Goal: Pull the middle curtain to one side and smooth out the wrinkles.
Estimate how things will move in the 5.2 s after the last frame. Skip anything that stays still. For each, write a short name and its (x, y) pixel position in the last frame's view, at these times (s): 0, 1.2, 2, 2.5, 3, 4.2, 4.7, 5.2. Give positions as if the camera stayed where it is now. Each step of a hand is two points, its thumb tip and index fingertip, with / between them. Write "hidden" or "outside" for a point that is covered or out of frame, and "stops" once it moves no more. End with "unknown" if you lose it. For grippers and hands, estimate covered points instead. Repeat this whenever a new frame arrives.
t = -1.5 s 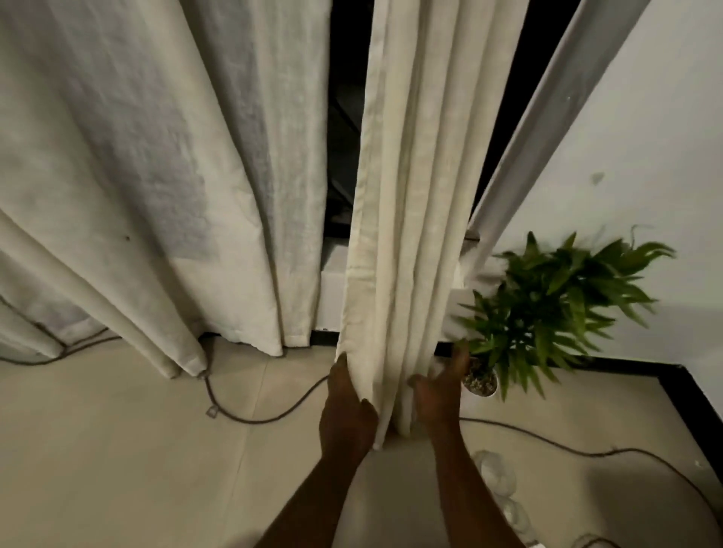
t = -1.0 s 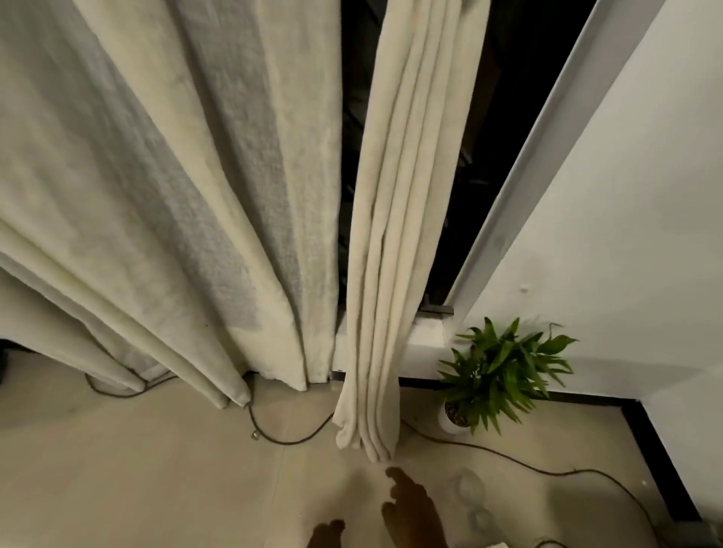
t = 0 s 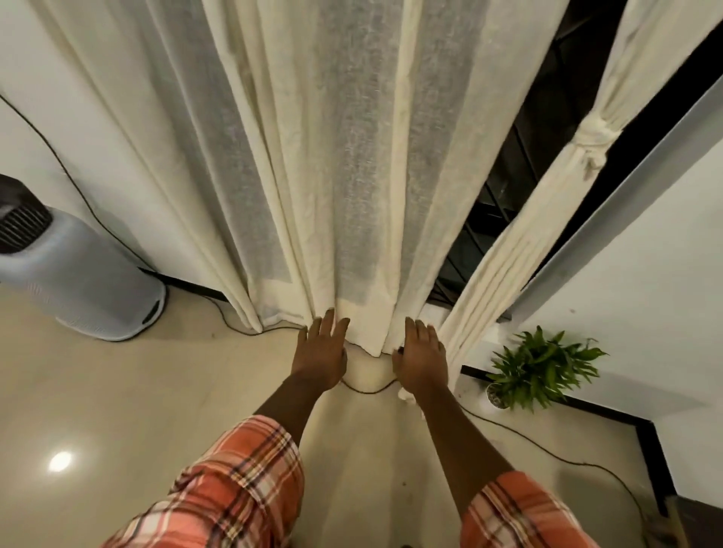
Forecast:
cream eyelet curtain: (378, 158) (378, 158) (378, 158) outside outside outside outside outside
left hand: (343, 348)/(344, 316) (281, 142)/(287, 99) outside unknown
right hand: (395, 347)/(411, 317) (338, 155)/(366, 111) unknown

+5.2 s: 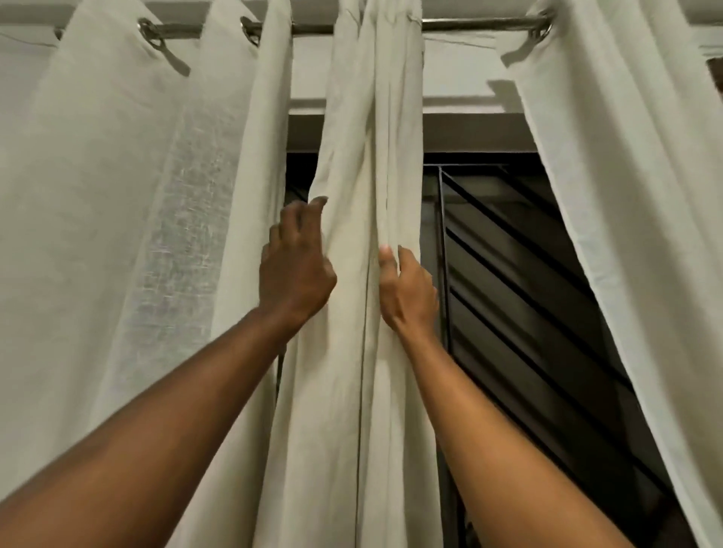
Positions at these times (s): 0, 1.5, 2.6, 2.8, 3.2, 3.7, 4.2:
cream eyelet curtain: (359, 288) (377, 344) (386, 392) (361, 384) (354, 370) (388, 304) (392, 295)
left hand: (319, 257)/(320, 201) (384, 392)/(371, 368) (380, 476)/(382, 465) (369, 493)/(357, 456) (416, 535)/(402, 474) (438, 473)/(439, 450) (361, 372)/(358, 397)
right hand: (386, 245)/(383, 257) (414, 373)/(434, 367) (461, 464)/(465, 468) (421, 464)/(428, 472) (405, 441)/(399, 495) (436, 390)/(440, 398) (456, 358)/(461, 365)

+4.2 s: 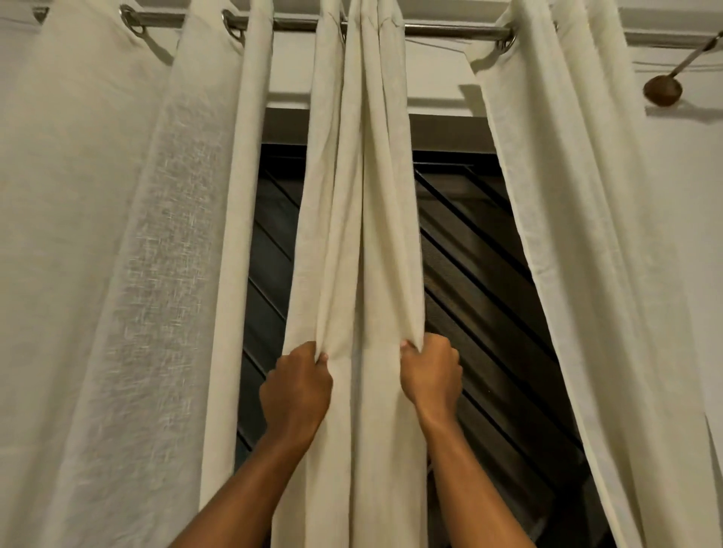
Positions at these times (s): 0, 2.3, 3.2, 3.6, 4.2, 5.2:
cream eyelet curtain: (359, 282) (429, 288) (346, 297) (362, 296) (357, 277) (370, 380)
left hand: (322, 348)/(318, 368) (476, 319)/(475, 285) (360, 363)/(326, 328) (374, 387)/(347, 346) (378, 308)/(333, 261) (353, 479)/(354, 485)
right hand: (405, 337)/(411, 344) (473, 341)/(459, 357) (344, 425)/(320, 398) (350, 340)/(349, 332) (328, 222)/(364, 165) (337, 460)/(345, 451)

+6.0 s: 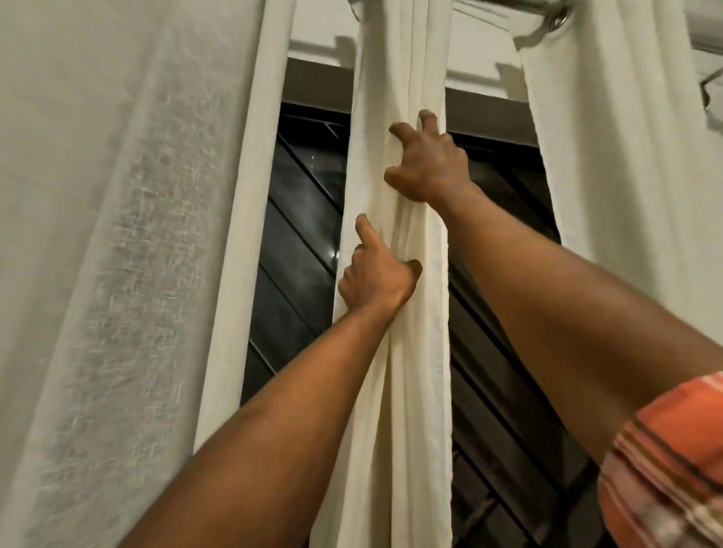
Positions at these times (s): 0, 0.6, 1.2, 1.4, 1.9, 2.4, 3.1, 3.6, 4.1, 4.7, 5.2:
cream eyelet curtain: (401, 237) (392, 392) (374, 393) (371, 299) (390, 274) (381, 430) (411, 289) (407, 279) (401, 305) (396, 379) (391, 431)
left hand: (417, 257)/(363, 214) (371, 477)/(368, 478) outside/(355, 518) (428, 407)/(368, 354) (401, 326)/(392, 326) outside (455, 422)/(399, 356) (442, 328)/(388, 267) (385, 352)/(356, 305) (405, 431)/(392, 413) outside/(413, 516)
right hand: (394, 174)/(395, 128) (359, 455)/(367, 447) (341, 514)/(345, 481) (376, 309)/(394, 255) (389, 293)/(411, 245) outside (441, 241)/(459, 203) (413, 227)/(451, 171) (424, 266)/(445, 230) (399, 421)/(390, 409) (371, 480)/(390, 452)

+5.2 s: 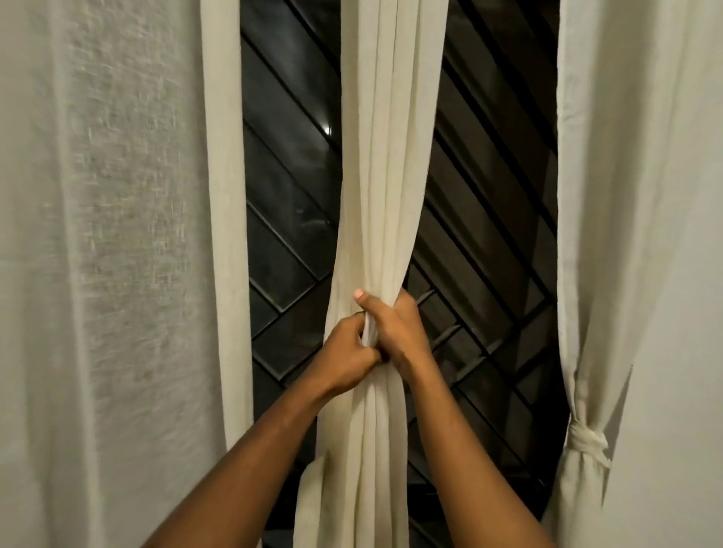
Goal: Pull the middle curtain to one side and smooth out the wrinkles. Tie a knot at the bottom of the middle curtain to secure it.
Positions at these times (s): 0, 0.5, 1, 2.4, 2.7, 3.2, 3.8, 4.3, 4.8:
cream eyelet curtain: (373, 260) (384, 345) (377, 365) (374, 391) (372, 390) (384, 385) (374, 380) (385, 391) (370, 392)
cream fabric tie strap: (308, 497) (313, 491) (317, 486) (372, 528) (375, 517) (398, 506) (428, 475) (403, 486) (386, 484)
left hand: (387, 345)/(389, 321) (344, 459)/(334, 422) (317, 491)/(306, 464) outside/(358, 490) (376, 538)/(333, 497) (407, 528)/(352, 460) (376, 490)/(369, 485) (403, 503)/(400, 489) (387, 519)/(378, 470)
right hand: (355, 293)/(372, 278) (393, 413)/(397, 406) (384, 475)/(385, 473) (361, 547)/(350, 511) (365, 515)/(362, 483) (382, 506)/(371, 508) (421, 482)/(419, 489) (396, 452)/(386, 445) (410, 488)/(378, 450)

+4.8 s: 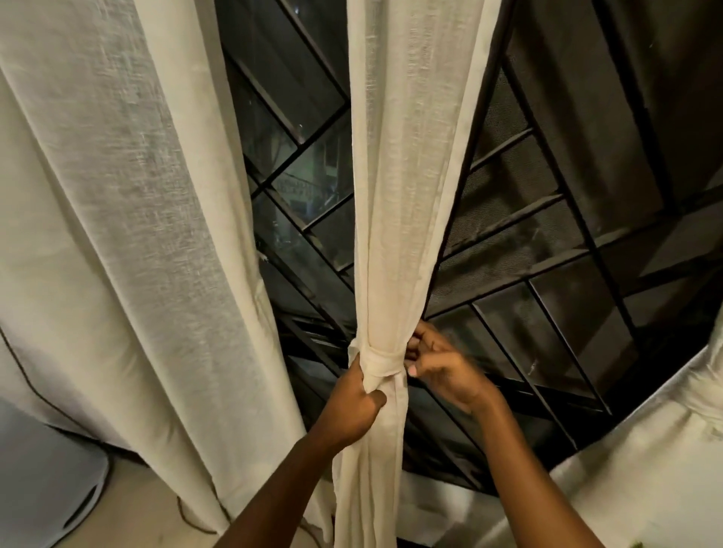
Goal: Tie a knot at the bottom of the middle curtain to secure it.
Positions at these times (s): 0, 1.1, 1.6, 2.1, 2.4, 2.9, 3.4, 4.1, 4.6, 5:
cream eyelet curtain: (395, 260) (417, 282) (360, 305) (331, 305) (344, 312) (344, 308) (362, 292) (390, 288) (423, 287) (411, 281)
cream fabric tie strap: (382, 362) (338, 359) (302, 380) (296, 399) (317, 414) (320, 403) (359, 393) (365, 397) (384, 403) (361, 399)
left hand: (381, 392)/(385, 345) (328, 360)/(319, 359) (309, 377)/(315, 365) (298, 379)/(318, 367) (294, 412)/(331, 401) (342, 445)/(316, 335) (353, 398)/(353, 368) (393, 407)/(394, 368) (358, 364)/(364, 354) (353, 387)/(353, 375)
right hand: (404, 375)/(383, 325) (366, 364)/(405, 336) (317, 402)/(344, 390) (304, 398)/(297, 381) (304, 418)/(302, 394) (335, 404)/(322, 406) (411, 400)/(397, 389) (373, 408)/(370, 345) (387, 367)/(404, 319) (372, 379)/(411, 385)

